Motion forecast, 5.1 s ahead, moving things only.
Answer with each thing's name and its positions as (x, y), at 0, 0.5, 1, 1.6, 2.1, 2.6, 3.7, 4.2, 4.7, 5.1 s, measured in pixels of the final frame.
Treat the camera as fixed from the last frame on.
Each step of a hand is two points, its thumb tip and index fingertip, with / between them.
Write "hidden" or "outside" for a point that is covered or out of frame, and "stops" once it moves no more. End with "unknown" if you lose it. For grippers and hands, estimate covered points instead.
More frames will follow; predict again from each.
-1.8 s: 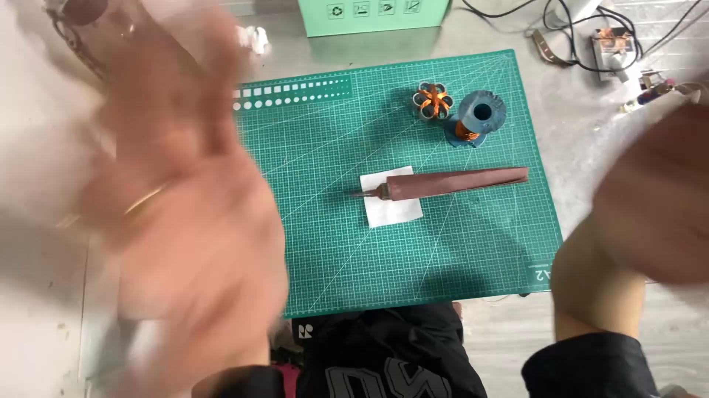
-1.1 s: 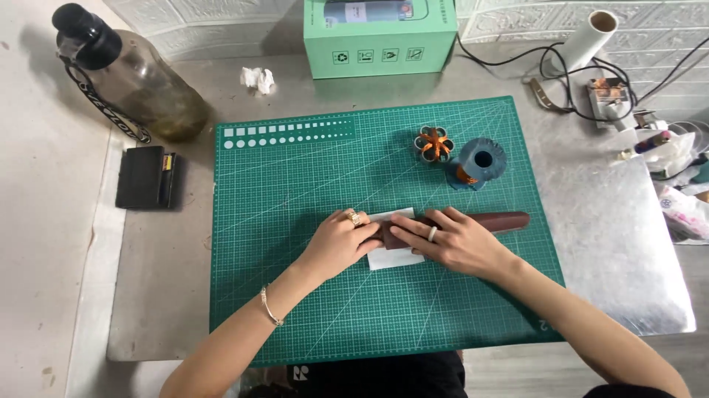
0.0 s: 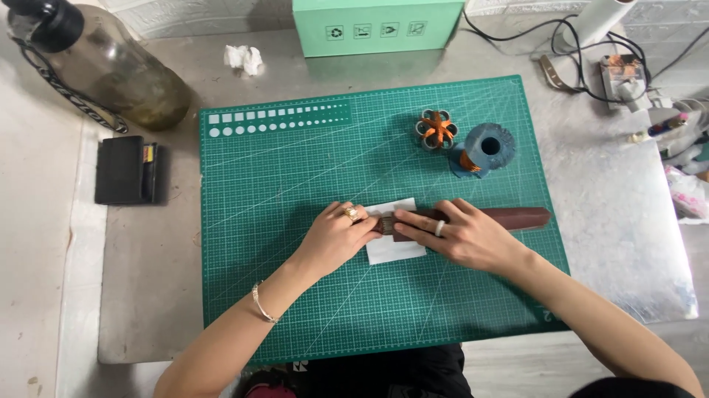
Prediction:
rolled reddish-brown sandpaper: (472, 221) (489, 226) (473, 217) (466, 215) (471, 217) (468, 221) (475, 216) (467, 217) (468, 218) (457, 216)
small metal motor rotor with shaft: (388, 226) (416, 228) (395, 224) (385, 223) (387, 223) (384, 225) (388, 225) (383, 226) (386, 224) (379, 224)
right hand: (420, 237)/(399, 227) (426, 241)/(404, 229) (418, 238)/(393, 227) (418, 234)/(394, 226) (419, 237)/(397, 227) (417, 240)/(396, 230) (429, 228)/(410, 213) (421, 236)/(407, 224) (422, 237)/(406, 224) (411, 235)/(397, 223)

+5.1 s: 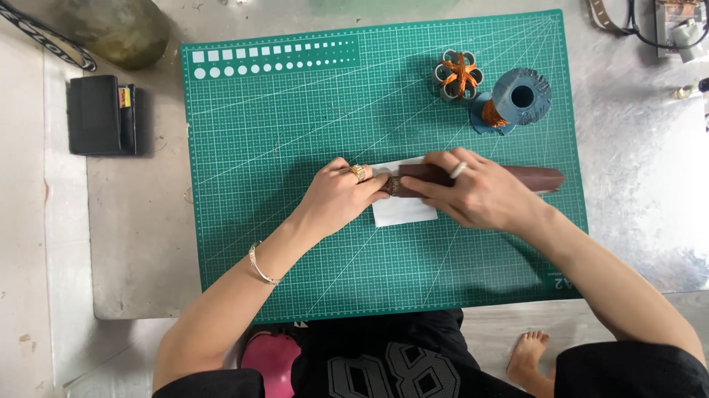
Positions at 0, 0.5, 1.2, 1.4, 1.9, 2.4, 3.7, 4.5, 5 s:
rolled reddish-brown sandpaper: (483, 179) (477, 179) (483, 180) (472, 178) (489, 173) (500, 173) (504, 180) (501, 178) (494, 177)
small metal motor rotor with shaft: (395, 186) (393, 185) (397, 185) (389, 185) (405, 183) stops
right hand: (426, 198)/(411, 185) (423, 198)/(407, 185) (427, 198)/(409, 181) (416, 194)/(400, 178) (425, 193)/(411, 170) (440, 181)/(426, 154) (452, 189)/(431, 186) (454, 187)/(434, 183) (447, 185)/(427, 180)

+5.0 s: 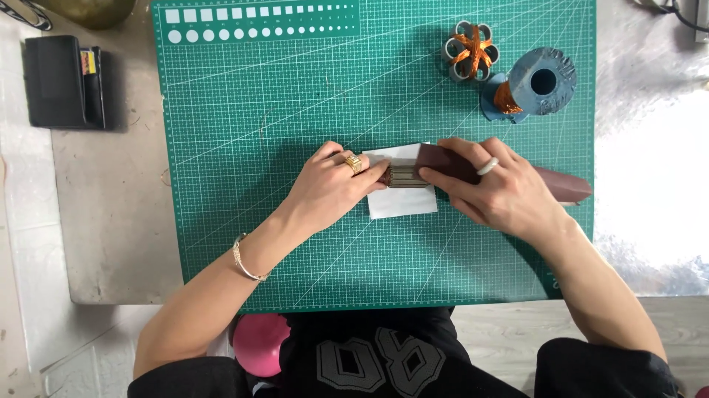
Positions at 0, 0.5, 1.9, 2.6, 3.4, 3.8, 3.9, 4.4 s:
rolled reddish-brown sandpaper: (504, 177) (483, 176) (488, 182) (492, 176) (499, 177) (504, 176) (507, 180) (502, 176)
right hand: (451, 182)/(428, 175) (428, 184)/(406, 178) (435, 192)/(411, 185) (433, 189)/(411, 182) (439, 191)/(415, 186) (444, 192)/(417, 184) (449, 192)/(422, 184) (439, 190)/(415, 181)

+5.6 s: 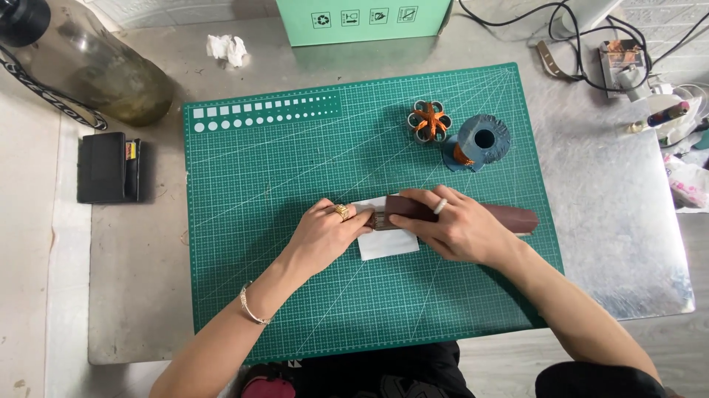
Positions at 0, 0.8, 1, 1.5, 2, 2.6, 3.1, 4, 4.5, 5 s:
rolled reddish-brown sandpaper: (462, 214) (449, 217) (464, 218) (460, 220) (461, 221) (457, 212) (449, 217) (456, 223) (456, 231) (455, 225)
left hand: (370, 228)/(369, 215) (369, 226)/(371, 211) (369, 226)/(370, 212) (368, 225)/(372, 210) (367, 227)/(372, 209) (370, 226)/(371, 213) (179, 216)/(305, 153) (361, 254)/(366, 166) (364, 227)/(372, 202) (371, 229)/(368, 218)
right hand: (417, 229)/(395, 221) (405, 231)/(384, 224) (417, 230)/(396, 224) (415, 231)/(387, 227) (416, 232)/(392, 226) (408, 227)/(385, 221) (398, 241)/(378, 221) (400, 252)/(383, 229) (400, 250)/(384, 235) (403, 238)/(383, 230)

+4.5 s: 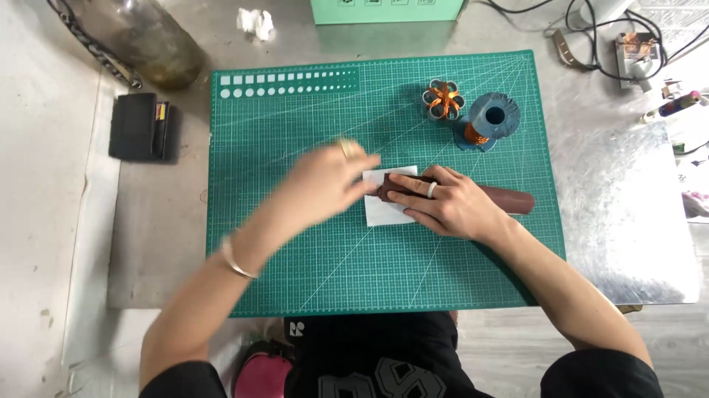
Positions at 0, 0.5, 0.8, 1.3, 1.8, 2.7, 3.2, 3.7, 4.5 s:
rolled reddish-brown sandpaper: (459, 196) (458, 189) (465, 184) (465, 182) (469, 182) (469, 178) (467, 182) (470, 185) (477, 191)
left hand: (372, 184)/(381, 162) (379, 198)/(376, 187) stops
right hand: (405, 211)/(390, 197) (408, 200)/(390, 192) (413, 196)/(398, 190) (416, 192)/(400, 186) (419, 191)/(403, 186) (419, 191)/(405, 186) (417, 188)/(401, 181) (426, 195)/(407, 188) (427, 197)/(413, 187)

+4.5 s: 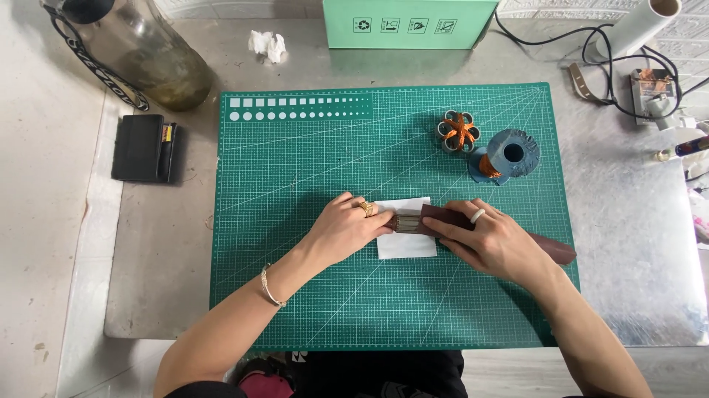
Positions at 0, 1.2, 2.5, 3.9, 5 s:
rolled reddish-brown sandpaper: (498, 235) (493, 236) (491, 224) (484, 223) (489, 230)
right hand: (445, 237)/(431, 226) (437, 237)/(430, 224) (436, 232)/(421, 229) (428, 232)/(415, 228) (434, 239)/(418, 232)

